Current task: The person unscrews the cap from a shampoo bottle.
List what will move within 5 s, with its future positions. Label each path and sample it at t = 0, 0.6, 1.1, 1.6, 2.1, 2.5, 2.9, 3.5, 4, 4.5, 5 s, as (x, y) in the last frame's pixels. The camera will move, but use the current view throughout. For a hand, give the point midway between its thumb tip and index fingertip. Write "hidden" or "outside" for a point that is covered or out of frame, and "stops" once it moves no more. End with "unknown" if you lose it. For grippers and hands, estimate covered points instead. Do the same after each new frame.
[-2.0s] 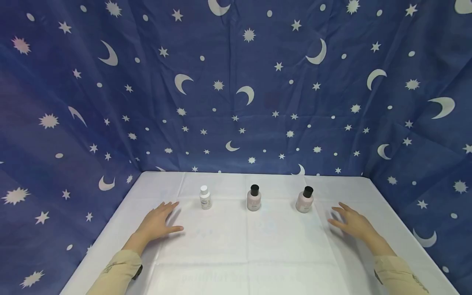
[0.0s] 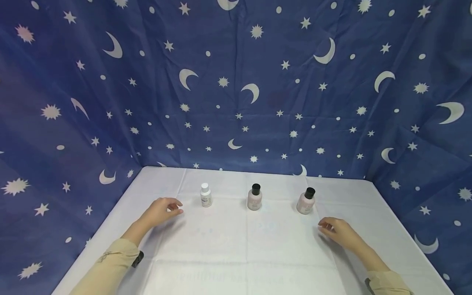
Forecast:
left hand: (181, 209) (187, 203) (190, 196) (194, 188) (198, 183) (202, 184) (206, 184) stops
right hand: (318, 228) (302, 224) (286, 221) (274, 218) (260, 215) (249, 212) (241, 210) (232, 210) (217, 207) (210, 196) (205, 195)

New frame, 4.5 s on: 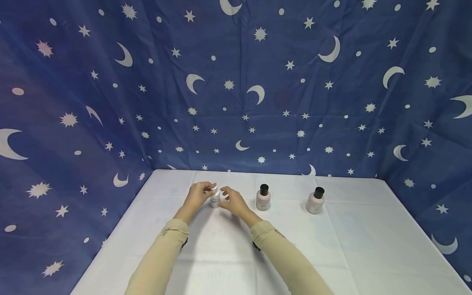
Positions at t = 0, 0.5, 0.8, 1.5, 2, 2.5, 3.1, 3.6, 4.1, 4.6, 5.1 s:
small white shampoo bottle: (215, 199) (215, 198) (215, 199) (219, 201) (221, 206) (230, 207) (246, 213) (253, 222) (261, 226) (259, 216) (261, 210)
white bottle cap: (214, 188) (214, 189) (214, 189) (218, 190) (219, 193) (227, 195) (241, 199) (247, 205) (253, 207) (252, 198) (255, 195)
left hand: (215, 189) (214, 189) (215, 189) (219, 191) (220, 194) (229, 197) (242, 200) (247, 205) (255, 204) (255, 197) (258, 196)
right hand: (219, 197) (214, 196) (214, 197) (218, 199) (218, 202) (228, 205) (244, 209) (250, 215) (256, 219) (255, 209) (258, 206)

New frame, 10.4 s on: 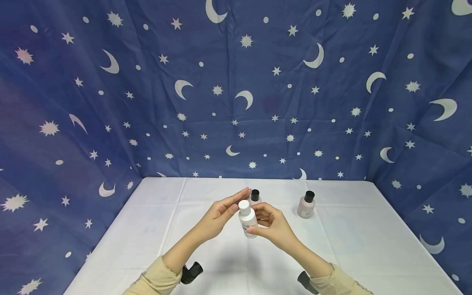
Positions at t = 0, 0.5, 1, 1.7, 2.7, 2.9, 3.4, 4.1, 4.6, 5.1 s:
left hand: (244, 197) (246, 205) (245, 208) (249, 211) (247, 208) (247, 211) (247, 211) (249, 204) (240, 206) (241, 208)

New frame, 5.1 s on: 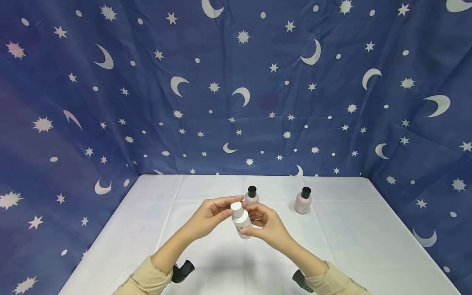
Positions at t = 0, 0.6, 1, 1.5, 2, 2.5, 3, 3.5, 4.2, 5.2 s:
small white shampoo bottle: (242, 224) (242, 222) (241, 219) (240, 220) (239, 220) (241, 219) (240, 218) (241, 217) (240, 214) (223, 213)
white bottle cap: (237, 208) (234, 206) (234, 203) (234, 205) (232, 203) (231, 203) (227, 202) (219, 204) (206, 206) (189, 225)
left hand: (239, 204) (242, 206) (240, 198) (237, 204) (235, 201) (233, 203) (227, 202) (222, 205) (208, 208) (192, 227)
right hand: (240, 220) (240, 219) (239, 217) (239, 218) (238, 218) (238, 217) (238, 215) (239, 213) (237, 211) (221, 210)

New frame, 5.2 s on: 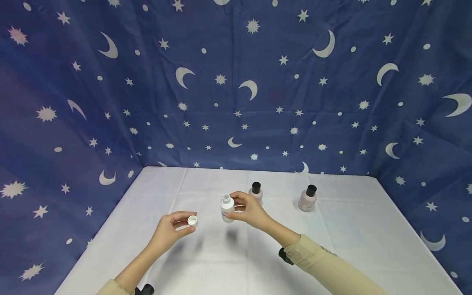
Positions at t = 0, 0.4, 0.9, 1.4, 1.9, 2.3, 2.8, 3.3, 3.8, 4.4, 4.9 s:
small white shampoo bottle: (227, 210) (220, 204) (212, 200) (208, 194) stops
white bottle cap: (192, 220) (196, 225) (199, 229) (201, 231) stops
left hand: (196, 222) (199, 226) (202, 230) (203, 231) (204, 236) stops
right hand: (225, 207) (217, 203) (211, 199) (206, 191) (205, 192) (205, 192) (206, 193) (206, 193) (206, 193) (207, 194) (213, 195)

